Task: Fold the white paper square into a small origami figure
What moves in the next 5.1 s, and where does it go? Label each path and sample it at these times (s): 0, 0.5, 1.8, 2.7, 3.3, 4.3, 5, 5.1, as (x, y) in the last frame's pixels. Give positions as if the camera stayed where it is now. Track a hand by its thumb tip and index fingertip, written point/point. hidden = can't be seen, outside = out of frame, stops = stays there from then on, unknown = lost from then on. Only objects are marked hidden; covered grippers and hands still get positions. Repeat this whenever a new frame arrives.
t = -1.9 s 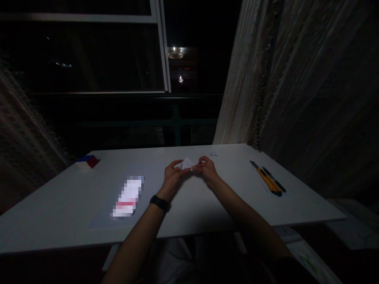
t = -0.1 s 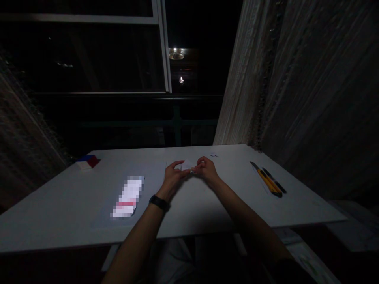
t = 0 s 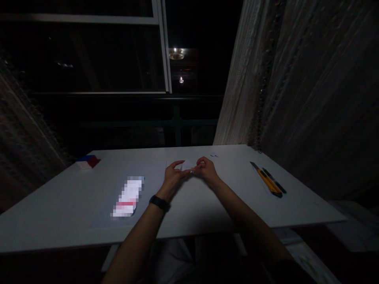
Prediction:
left hand: (192, 171)/(184, 162) (192, 173)/(185, 164) (191, 171)/(185, 164) (189, 166)/(185, 159) (190, 170)/(188, 169) (187, 165)/(186, 169) (188, 166)/(186, 164) (190, 169)/(186, 162)
right hand: (191, 169)/(197, 165) (191, 171)/(192, 165) (192, 172)/(195, 163) (191, 172)/(194, 164) (190, 175)/(193, 166) (190, 174)/(192, 159) (188, 171)/(191, 168) (189, 170)/(192, 167)

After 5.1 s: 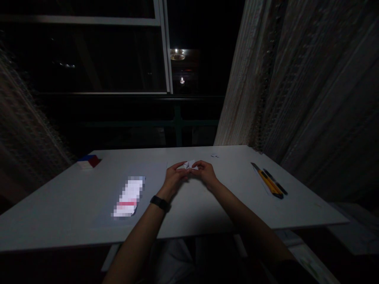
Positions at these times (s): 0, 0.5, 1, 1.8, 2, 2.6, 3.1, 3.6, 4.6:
left hand: (191, 169)/(187, 163) (190, 167)/(185, 161) (190, 167)/(183, 160) (190, 170)/(190, 171) (190, 169)/(190, 168) (187, 170)/(186, 167) (190, 168)/(189, 167) (192, 170)/(188, 164) (191, 168)/(188, 164)
right hand: (190, 171)/(193, 168) (190, 170)/(192, 168) (191, 170)/(200, 168) (193, 174)/(191, 170) (192, 177)/(189, 172) (191, 172)/(190, 170) (191, 167)/(192, 168) (192, 166)/(192, 167) (191, 165)/(197, 161)

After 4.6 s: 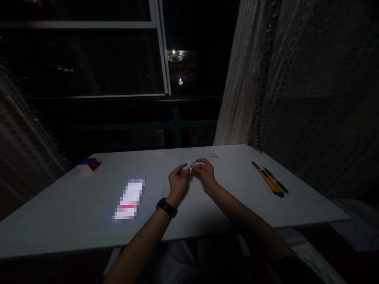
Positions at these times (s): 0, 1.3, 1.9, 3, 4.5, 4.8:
folded white origami paper: (191, 165) (193, 167) (194, 172) (194, 166) (191, 174) (191, 174)
left hand: (191, 169)/(188, 165) (195, 173)/(190, 170) (196, 176)/(191, 173) (190, 168)/(189, 166) (188, 169)/(188, 170) (189, 168)/(188, 170)
right hand: (192, 166)/(197, 162) (195, 167)/(199, 162) (195, 170)/(193, 165) (195, 167)/(194, 161) (190, 181)/(190, 177) (190, 181)/(193, 180)

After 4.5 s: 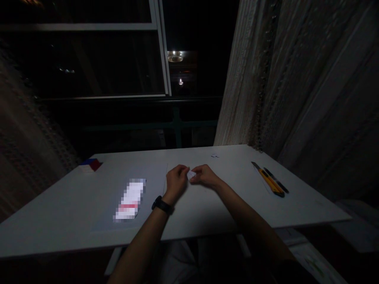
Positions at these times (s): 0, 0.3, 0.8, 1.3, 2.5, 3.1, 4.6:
folded white origami paper: (191, 174) (191, 174) (191, 175) (192, 172) (188, 166) stops
left hand: (188, 169)/(189, 170) (189, 169)/(189, 170) (191, 168)/(189, 172) (192, 168)/(190, 166) (188, 167)/(187, 165) (188, 167)/(187, 166) (189, 168)/(186, 161)
right hand: (190, 181)/(190, 177) (190, 181)/(193, 180) (188, 182)/(194, 182) (186, 177)/(192, 179) (190, 167)/(190, 173) (191, 169)/(188, 166) (192, 168)/(189, 167)

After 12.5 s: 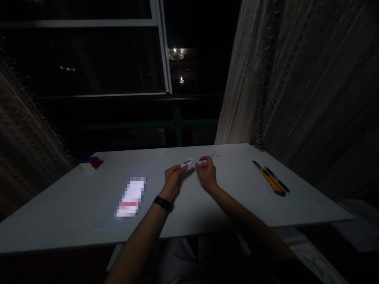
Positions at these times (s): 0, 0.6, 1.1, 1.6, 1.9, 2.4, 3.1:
folded white origami paper: (188, 164) (191, 167) (189, 165) (186, 166) (189, 171) stops
left hand: (189, 167)/(188, 166) (193, 170)/(191, 167) (189, 165)/(185, 163) (186, 163)/(188, 170) (189, 165)/(189, 172) stops
right hand: (196, 164)/(200, 160) (194, 169)/(193, 164) (193, 166)/(196, 164) (189, 168)/(193, 167) (192, 163)/(190, 163) (192, 166)/(192, 169) (193, 164)/(192, 166)

